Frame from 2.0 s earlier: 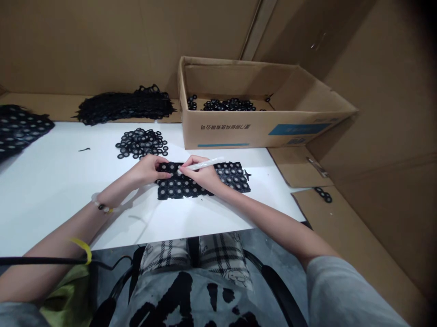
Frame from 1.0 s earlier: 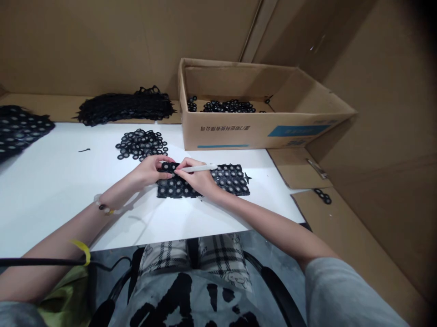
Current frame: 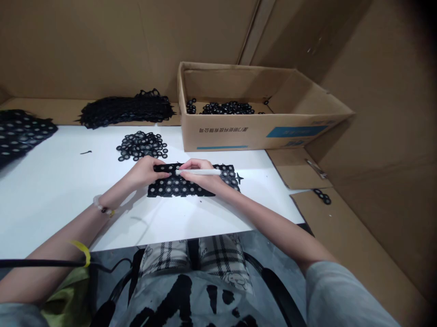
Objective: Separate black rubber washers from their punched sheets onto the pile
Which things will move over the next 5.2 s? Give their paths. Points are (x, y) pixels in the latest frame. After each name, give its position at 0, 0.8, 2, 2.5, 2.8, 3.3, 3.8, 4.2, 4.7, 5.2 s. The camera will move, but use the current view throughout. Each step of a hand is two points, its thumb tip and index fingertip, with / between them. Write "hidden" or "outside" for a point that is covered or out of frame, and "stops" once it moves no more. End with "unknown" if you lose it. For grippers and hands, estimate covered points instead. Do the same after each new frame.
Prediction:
black punched rubber sheet: (193, 183) (193, 182) (186, 181) (186, 181) (182, 183) (183, 184) (175, 182) (176, 182) (177, 181) (173, 185)
left hand: (171, 174)/(169, 175) (172, 173)/(169, 174) (165, 173)/(166, 160) (170, 175)/(169, 170) (170, 175)/(171, 171) (170, 175)/(171, 166) (164, 174)/(167, 167) (170, 175)/(165, 176) (172, 174)/(164, 176) (174, 179)/(170, 172)

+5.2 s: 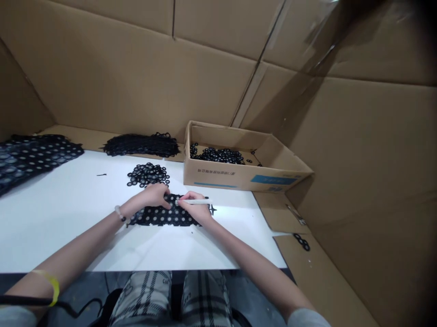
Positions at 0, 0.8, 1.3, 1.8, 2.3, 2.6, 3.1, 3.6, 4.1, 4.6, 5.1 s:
black punched rubber sheet: (170, 212) (167, 211) (161, 209) (158, 210) (155, 207) (153, 206) (154, 207) (155, 208) (153, 207) stops

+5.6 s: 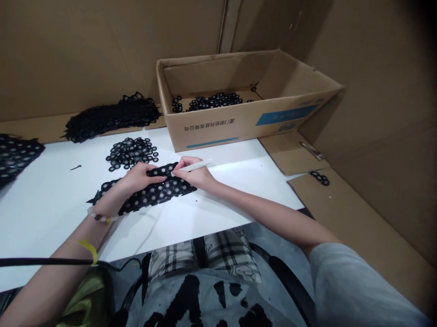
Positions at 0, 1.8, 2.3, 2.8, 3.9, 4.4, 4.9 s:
black punched rubber sheet: (145, 191) (136, 191) (135, 195) (135, 195) (131, 196) (131, 196) (128, 195)
left hand: (168, 178)/(163, 179) (165, 175)/(162, 170) (167, 177)/(158, 180) (168, 176)/(156, 180) (169, 177)/(162, 180) (168, 176)/(162, 179) (165, 177)/(159, 176)

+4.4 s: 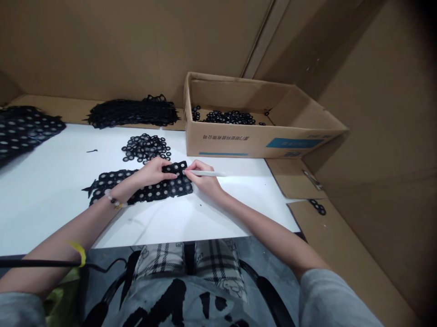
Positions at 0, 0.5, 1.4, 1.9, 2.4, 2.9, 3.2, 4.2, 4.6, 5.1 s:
black rubber washer: hidden hidden hidden hidden hidden hidden hidden (178, 176) (143, 148) hidden
left hand: (179, 176)/(171, 177) (176, 176)/(170, 174) (181, 175)/(176, 176) (181, 175)/(174, 177) (183, 171)/(183, 170) (184, 174)/(181, 167) (185, 175)/(175, 178) (181, 179)/(175, 183) (151, 145)/(152, 148) (176, 168)/(168, 172)
right hand: (185, 171)/(189, 174) (186, 169)/(192, 171) (186, 169)/(192, 171) (186, 169)/(190, 172) (199, 162)/(192, 161) (186, 173)/(188, 174) (185, 174)/(187, 175) (185, 175)/(186, 177) (189, 176)/(189, 178) (186, 179)/(185, 178)

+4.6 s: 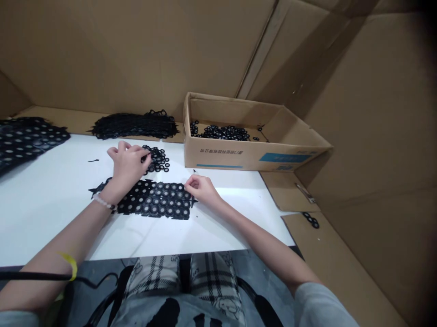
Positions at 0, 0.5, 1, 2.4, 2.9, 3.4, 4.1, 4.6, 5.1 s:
black punched rubber sheet: (143, 198) (143, 198) (142, 198) (149, 199) (149, 200) (149, 200) (152, 198) (152, 201) (159, 198)
black rubber washer: hidden hidden hidden hidden hidden hidden hidden (175, 190) (151, 166)
left hand: (152, 156)/(153, 159) (175, 179)/(166, 183) (180, 188)/(172, 195) (180, 191)/(171, 193) (175, 188)/(171, 194) (179, 189)/(171, 198) (179, 192)/(170, 197) (178, 192)/(173, 199) (164, 164)/(163, 168)
right hand: (186, 187)/(186, 189) (183, 190)/(182, 189) (185, 193)/(186, 192) (181, 192)/(180, 192) (186, 191)/(184, 194) (180, 190)/(176, 192) (180, 189)/(181, 191) (182, 192)/(182, 194) (185, 191)/(185, 193)

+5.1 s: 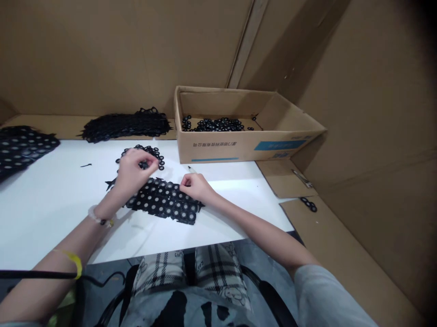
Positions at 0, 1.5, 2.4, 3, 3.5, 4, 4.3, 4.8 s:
black punched rubber sheet: (156, 197) (158, 198) (164, 197) (164, 198) (168, 197) (175, 199) (172, 195) (176, 195)
left hand: (157, 163)/(156, 166) (174, 188)/(169, 192) (175, 184)/(166, 187) (176, 188)/(167, 193) (136, 153)/(138, 151) (181, 189)/(170, 192) (159, 165)/(157, 176) (169, 173)/(164, 173)
right hand: (182, 188)/(182, 189) (177, 187)/(177, 189) (185, 187)/(180, 185) (183, 187)/(179, 188) (189, 187)/(179, 184) (190, 189)/(178, 186) stops

